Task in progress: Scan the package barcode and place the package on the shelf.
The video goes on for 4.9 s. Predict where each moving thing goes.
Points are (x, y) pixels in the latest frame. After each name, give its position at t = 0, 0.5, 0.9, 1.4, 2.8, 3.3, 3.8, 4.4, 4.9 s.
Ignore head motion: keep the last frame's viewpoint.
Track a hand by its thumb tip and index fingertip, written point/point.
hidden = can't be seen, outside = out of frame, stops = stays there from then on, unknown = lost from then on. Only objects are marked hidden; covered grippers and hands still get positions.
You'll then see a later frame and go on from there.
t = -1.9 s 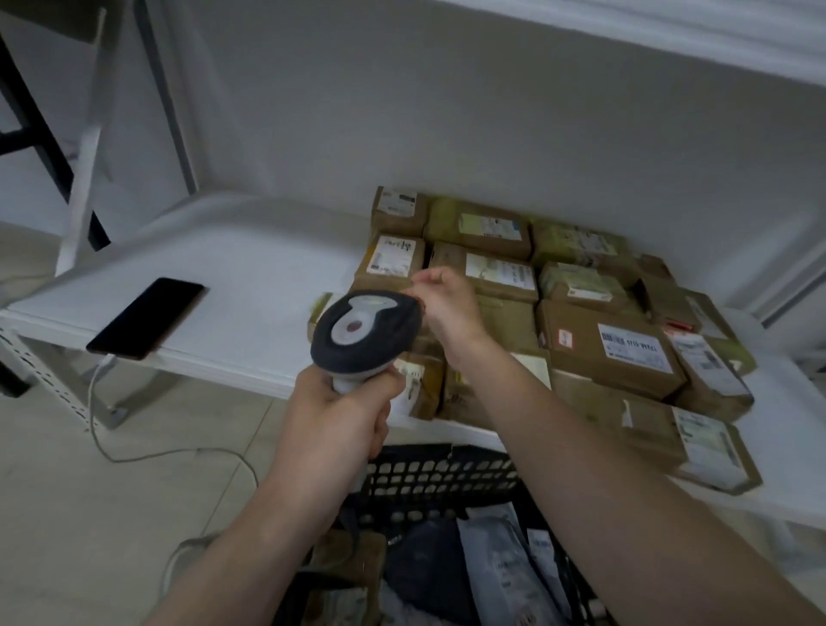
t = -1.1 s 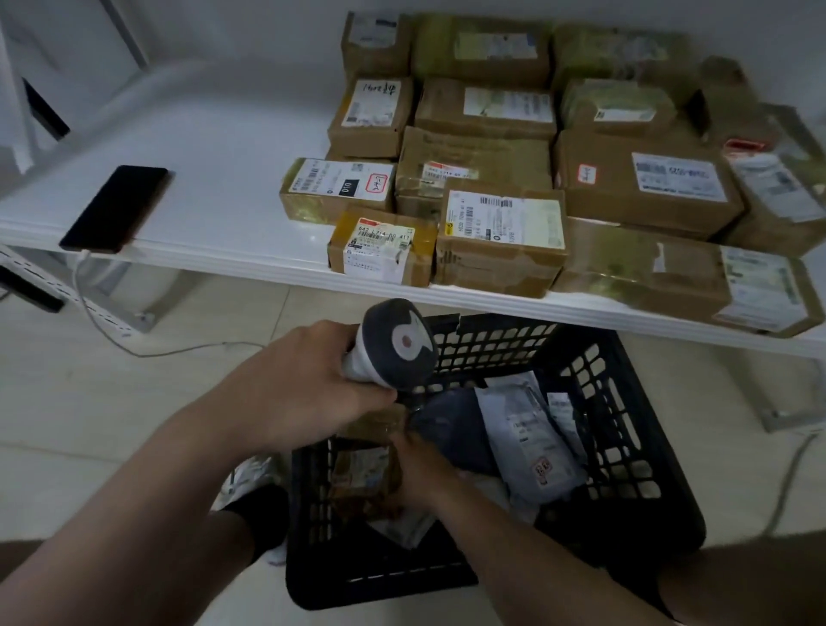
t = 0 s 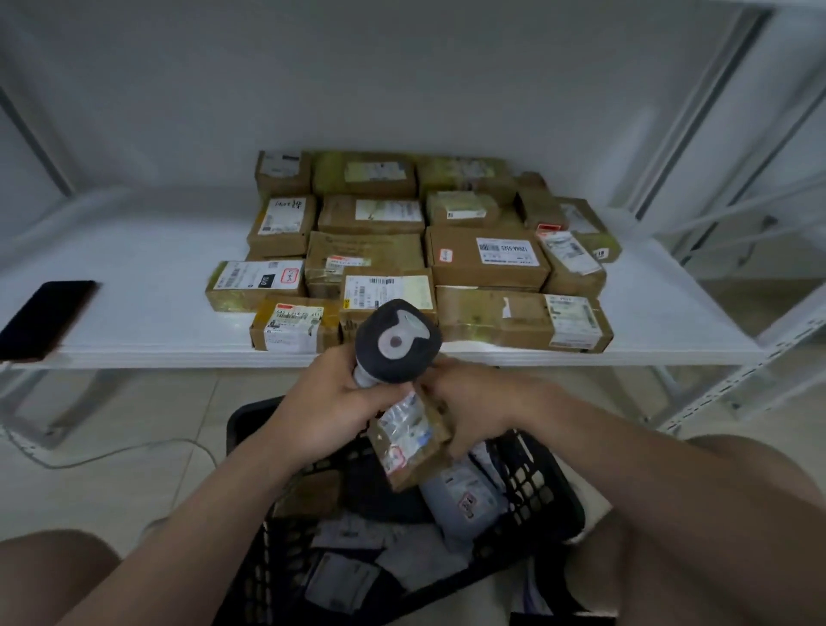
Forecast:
handheld barcode scanner: (396, 342) (370, 310) (394, 311) (394, 302) (357, 286) (362, 255) (370, 268) (400, 313) (422, 338)
small taped cardboard box: (408, 436) (467, 306) (485, 282) (493, 266) (420, 205) (406, 211) (466, 211) (495, 257) (493, 312)
left hand: (412, 385)/(413, 378) (401, 348)/(394, 346) (425, 352)/(421, 351) (430, 344)/(426, 341) (392, 319)/(391, 325) (394, 284)/(391, 294) (404, 305)/(403, 307) (427, 358)/(420, 356) (449, 387)/(440, 367)
right hand: (440, 464)/(398, 387) (482, 346)/(465, 261) (494, 320)/(480, 242) (510, 322)/(500, 235) (433, 256)/(464, 203) (412, 241)/(435, 171) (456, 263)/(478, 163) (486, 307)/(507, 216) (503, 343)/(462, 268)

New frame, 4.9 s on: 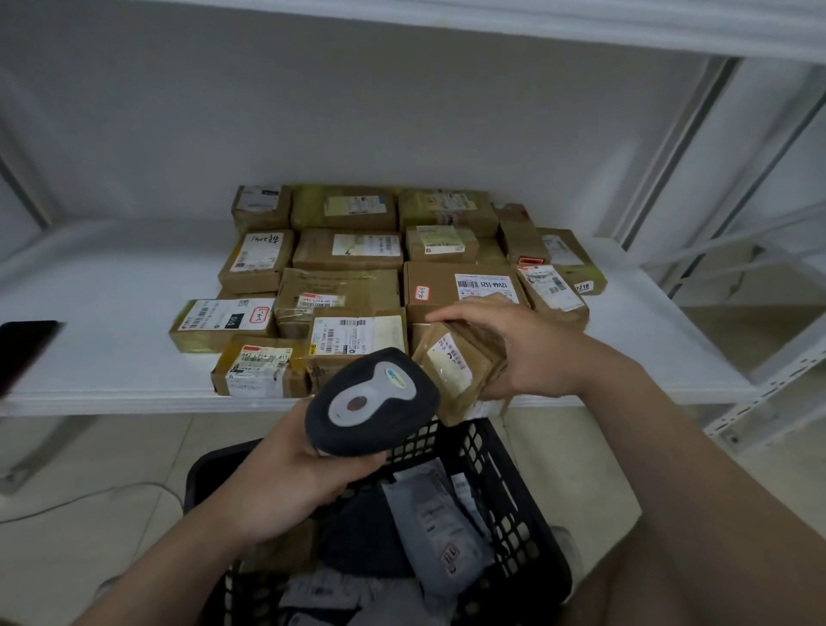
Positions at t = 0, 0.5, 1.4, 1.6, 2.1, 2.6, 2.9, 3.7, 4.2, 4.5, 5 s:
handheld barcode scanner: (372, 404) (381, 419) (377, 420) (378, 420) (379, 419) (346, 391) (344, 388) (317, 380) (252, 457) (220, 455) (239, 450)
small taped cardboard box: (457, 368) (451, 393) (449, 397) (450, 397) (450, 399) (472, 349) (458, 327) (453, 313) stops
flat cardboard box with white label: (281, 549) (281, 549) (281, 549) (281, 549) (281, 549) (281, 549) (281, 549) (281, 549) (272, 546) (279, 555) (319, 546)
left hand: (400, 461)/(391, 437) (394, 474)/(393, 447) (392, 471)/(398, 434) (392, 471)/(398, 437) (393, 471)/(402, 436) (370, 433)/(355, 435) (362, 426)/(362, 421) (337, 422)/(326, 416) (248, 494)/(222, 495) (211, 496)/(209, 485) (232, 489)/(225, 479)
right hand: (472, 397)/(427, 317) (461, 412)/(409, 339) (460, 417)/(405, 344) (463, 415)/(407, 344) (466, 417)/(409, 343) (469, 373)/(460, 285) (443, 346)/(437, 286) (387, 378)/(387, 362) (296, 569)/(304, 524) (279, 566)/(287, 535) (276, 551)/(283, 534)

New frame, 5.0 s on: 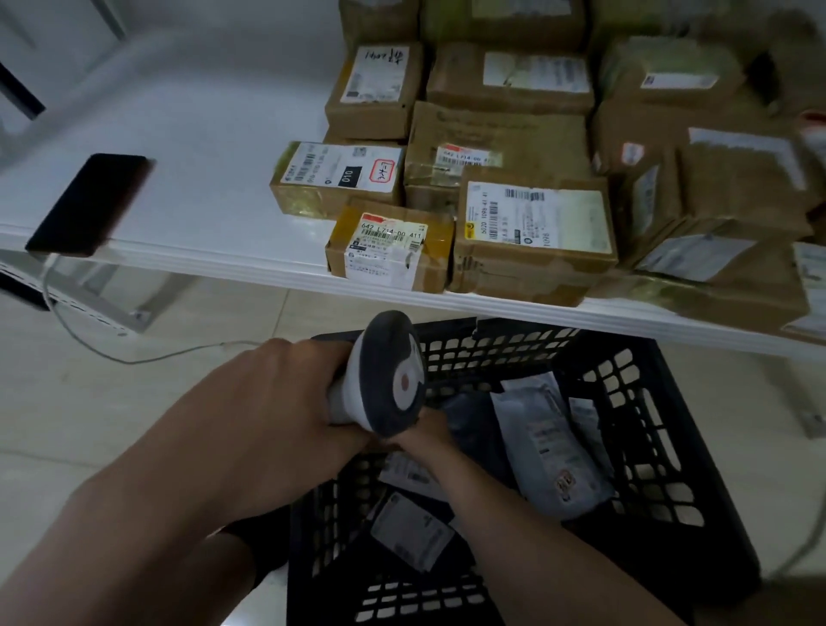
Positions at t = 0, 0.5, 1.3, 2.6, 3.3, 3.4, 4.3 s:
handheld barcode scanner: (386, 374) (605, 394) (682, 286) (689, 341) (694, 380) (697, 380) (696, 372)
flat cardboard box with white label: (434, 462) (525, 497) outside (762, 322) (792, 273) (792, 273) outside
left hand: (380, 431)/(368, 411) (631, 502)/(595, 426) (776, 433)/(696, 375) (784, 483)/(632, 450) (730, 484)/(665, 494) (732, 484)/(673, 493) (795, 516)/(647, 458)
right hand: (381, 439)/(388, 423) (546, 501)/(532, 454) outside/(776, 263) (805, 208)/(805, 257) outside outside outside

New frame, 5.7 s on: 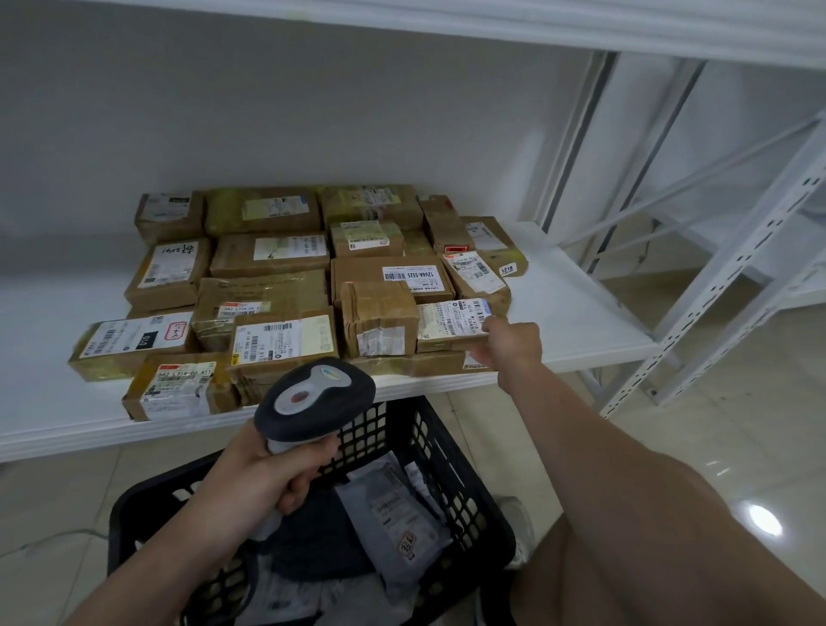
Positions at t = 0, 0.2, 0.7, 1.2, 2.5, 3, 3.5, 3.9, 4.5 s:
handheld barcode scanner: (314, 401) (308, 406) (303, 424) (300, 416) (220, 388) (239, 378) (250, 380) stops
light gray plastic mailer: (391, 519) (391, 519) (391, 519) (377, 508) (325, 347) (324, 317) (327, 324) stops
left hand: (338, 450)/(326, 452) (332, 452)/(320, 460) (318, 457)/(313, 462) (317, 446)/(311, 456) (261, 430)/(270, 426) (280, 418)/(274, 432) (286, 419)/(281, 431) (286, 420)/(277, 439) (283, 421)/(278, 432)
right hand: (483, 324)/(489, 329) (457, 324)/(464, 345) (386, 509)/(395, 511) (387, 532)/(408, 499) (351, 380)/(353, 345) (345, 356)/(348, 324) (348, 363)/(351, 325) stops

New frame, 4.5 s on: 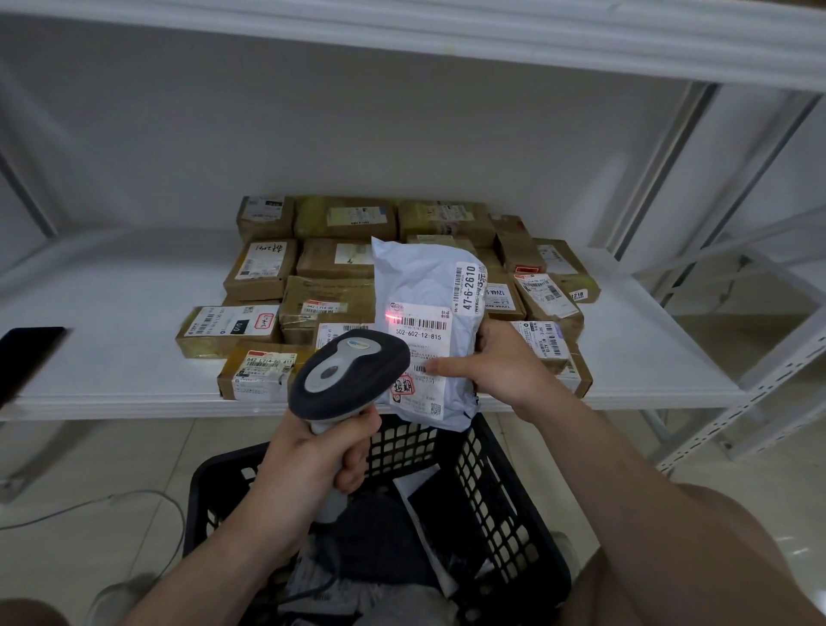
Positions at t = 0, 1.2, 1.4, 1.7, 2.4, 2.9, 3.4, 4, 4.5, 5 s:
handheld barcode scanner: (348, 376) (349, 377) (351, 376) (364, 368) (413, 373) (418, 375) (417, 381) (394, 380) (359, 411) (367, 396)
light gray plastic mailer: (427, 332) (428, 333) (428, 332) (455, 320) (669, 360) (651, 371) (630, 333) (621, 329) stops
left hand: (379, 416)/(371, 427) (385, 418)/(370, 434) (386, 418)/(373, 431) (399, 413)/(398, 413) (436, 408)/(439, 412) (443, 411)/(443, 412) (438, 415)/(439, 416) (418, 416)/(407, 423) (369, 447)/(348, 463) (377, 430)/(353, 443)
right hand: (425, 371)/(431, 335) (426, 372)/(432, 335) (426, 372)/(434, 335) (454, 350)/(462, 324) (658, 356)/(665, 363) (611, 369)/(629, 374) (602, 330)/(606, 333) (484, 346)/(485, 365) (422, 540)/(417, 514) (423, 529)/(434, 512)

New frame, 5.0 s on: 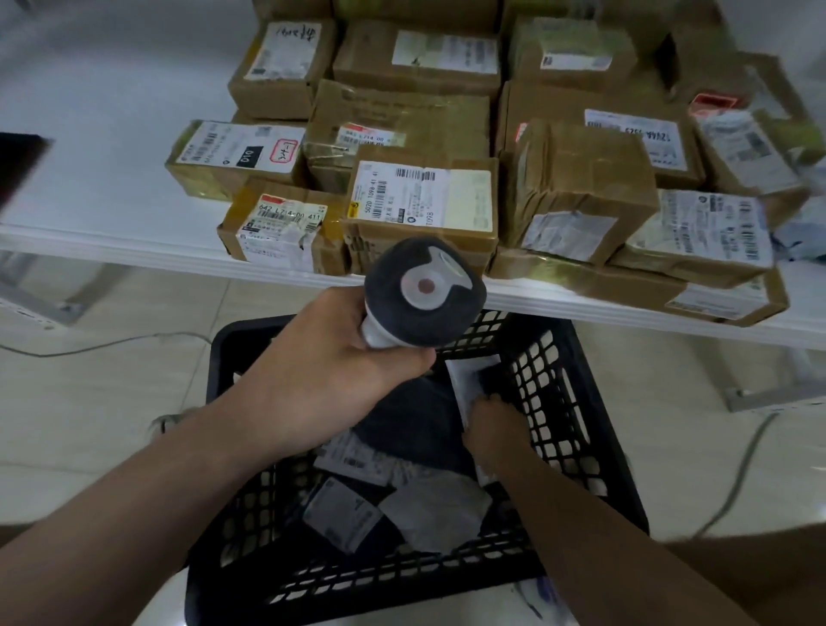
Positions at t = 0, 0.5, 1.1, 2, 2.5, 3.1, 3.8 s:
handheld barcode scanner: (423, 293) (413, 280) (305, 238) (405, 299) stops
black plastic mailer with white label: (497, 410) (450, 418) (485, 227) (501, 188) stops
left hand: (434, 347)/(393, 369) (427, 346)/(387, 364) (370, 350)/(362, 331) (438, 395)/(405, 413) (444, 393)/(405, 420) (448, 393)/(404, 397) (447, 399)/(417, 408)
right hand: (468, 426)/(483, 409) (463, 425)/(457, 367) (534, 233)/(545, 206) (548, 211)/(563, 167) (541, 214)/(557, 168) (545, 214)/(563, 164) (547, 213)/(564, 165)

